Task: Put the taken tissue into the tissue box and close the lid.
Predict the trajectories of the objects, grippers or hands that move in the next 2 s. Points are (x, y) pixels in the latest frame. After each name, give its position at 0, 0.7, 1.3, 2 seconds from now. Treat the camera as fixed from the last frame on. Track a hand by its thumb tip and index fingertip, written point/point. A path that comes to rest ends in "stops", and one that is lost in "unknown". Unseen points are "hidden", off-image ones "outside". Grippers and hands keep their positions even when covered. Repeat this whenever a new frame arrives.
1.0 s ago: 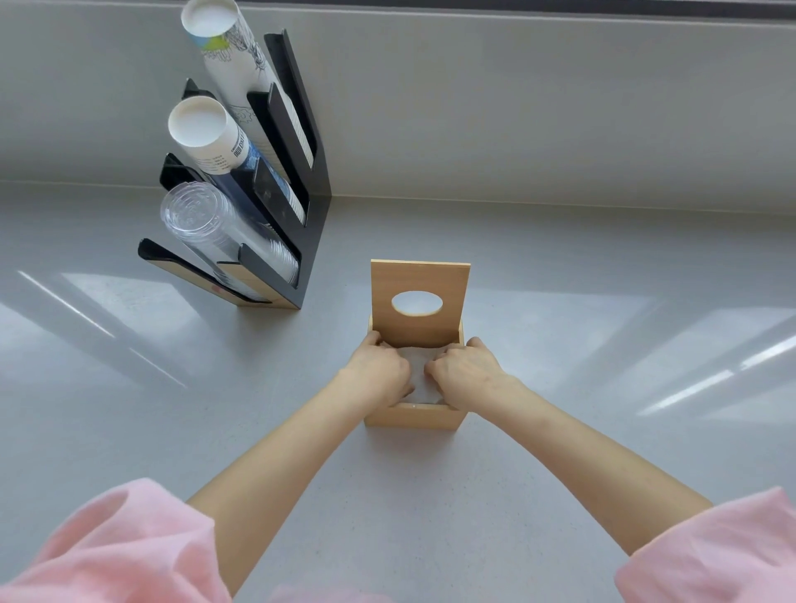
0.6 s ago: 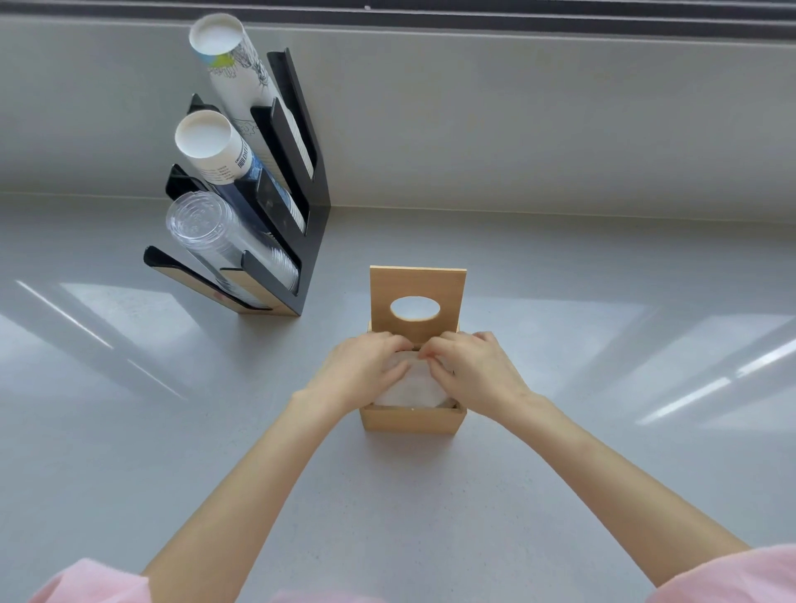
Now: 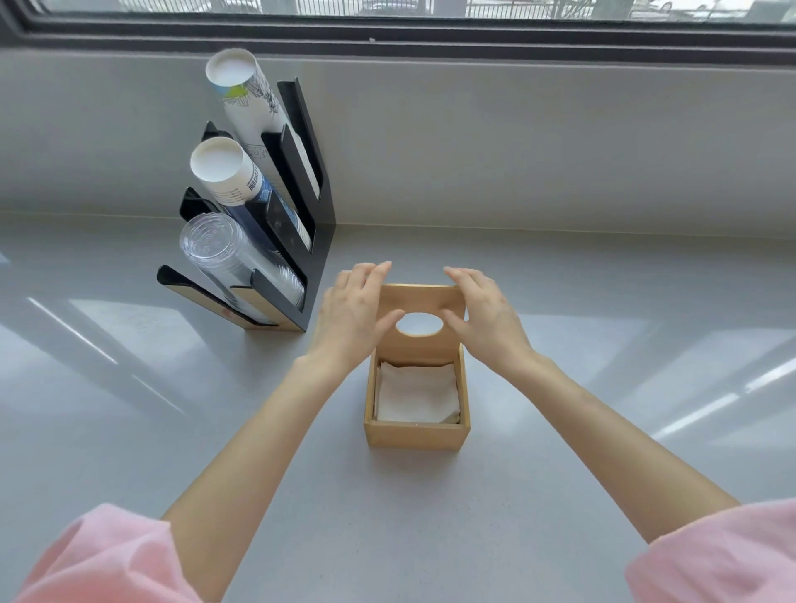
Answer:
wooden tissue box lid with oval hole: (419, 323) (419, 350) (416, 377) (416, 378)
left hand: (397, 302)/(388, 261) (388, 345)/(393, 333) (380, 419)/(393, 399) (376, 422)/(392, 402)
right hand: (444, 304)/(444, 267) (451, 343)/(439, 333) (451, 414)/(435, 400) (453, 419)/(435, 399)

